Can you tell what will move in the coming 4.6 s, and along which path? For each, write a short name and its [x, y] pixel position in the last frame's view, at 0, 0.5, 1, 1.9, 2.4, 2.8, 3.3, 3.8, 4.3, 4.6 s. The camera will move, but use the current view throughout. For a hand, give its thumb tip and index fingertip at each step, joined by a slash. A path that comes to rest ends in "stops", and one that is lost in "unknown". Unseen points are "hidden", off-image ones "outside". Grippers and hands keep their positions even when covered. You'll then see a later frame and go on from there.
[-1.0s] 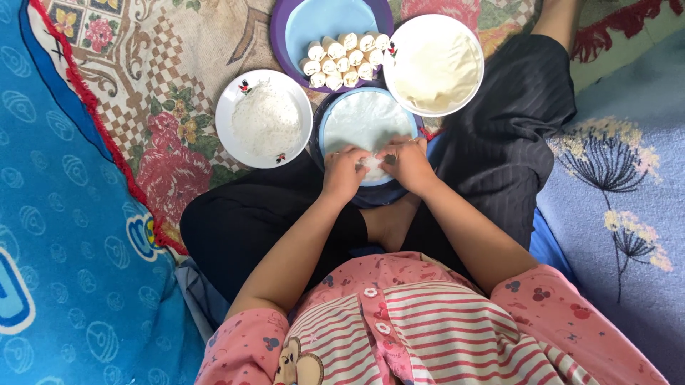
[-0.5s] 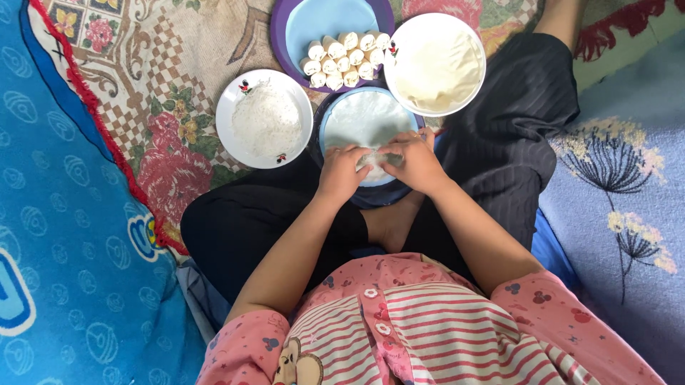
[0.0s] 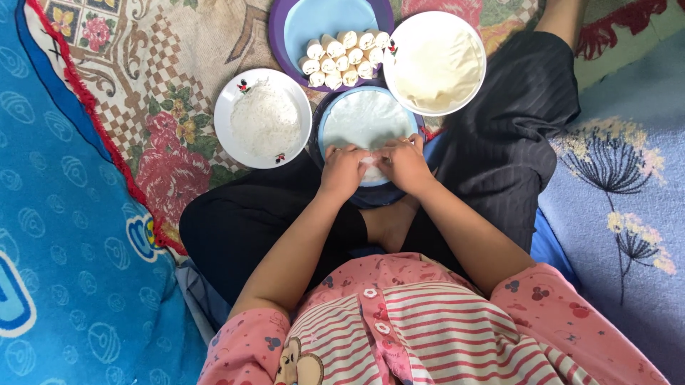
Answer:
left hand: [365, 165]/[368, 155] [366, 171]/[370, 151] [364, 169]/[363, 152] [365, 166]/[365, 146] [365, 161]/[365, 156] [367, 162]/[369, 150] [363, 155]/[367, 146] [363, 155]/[367, 150] [361, 157]/[364, 151] [361, 166]/[357, 141]
right hand: [377, 165]/[378, 162] [379, 171]/[376, 158] [381, 172]/[377, 151] [377, 168]/[373, 149] [372, 165]/[372, 154] [378, 168]/[376, 159] [376, 162]/[375, 150] stops

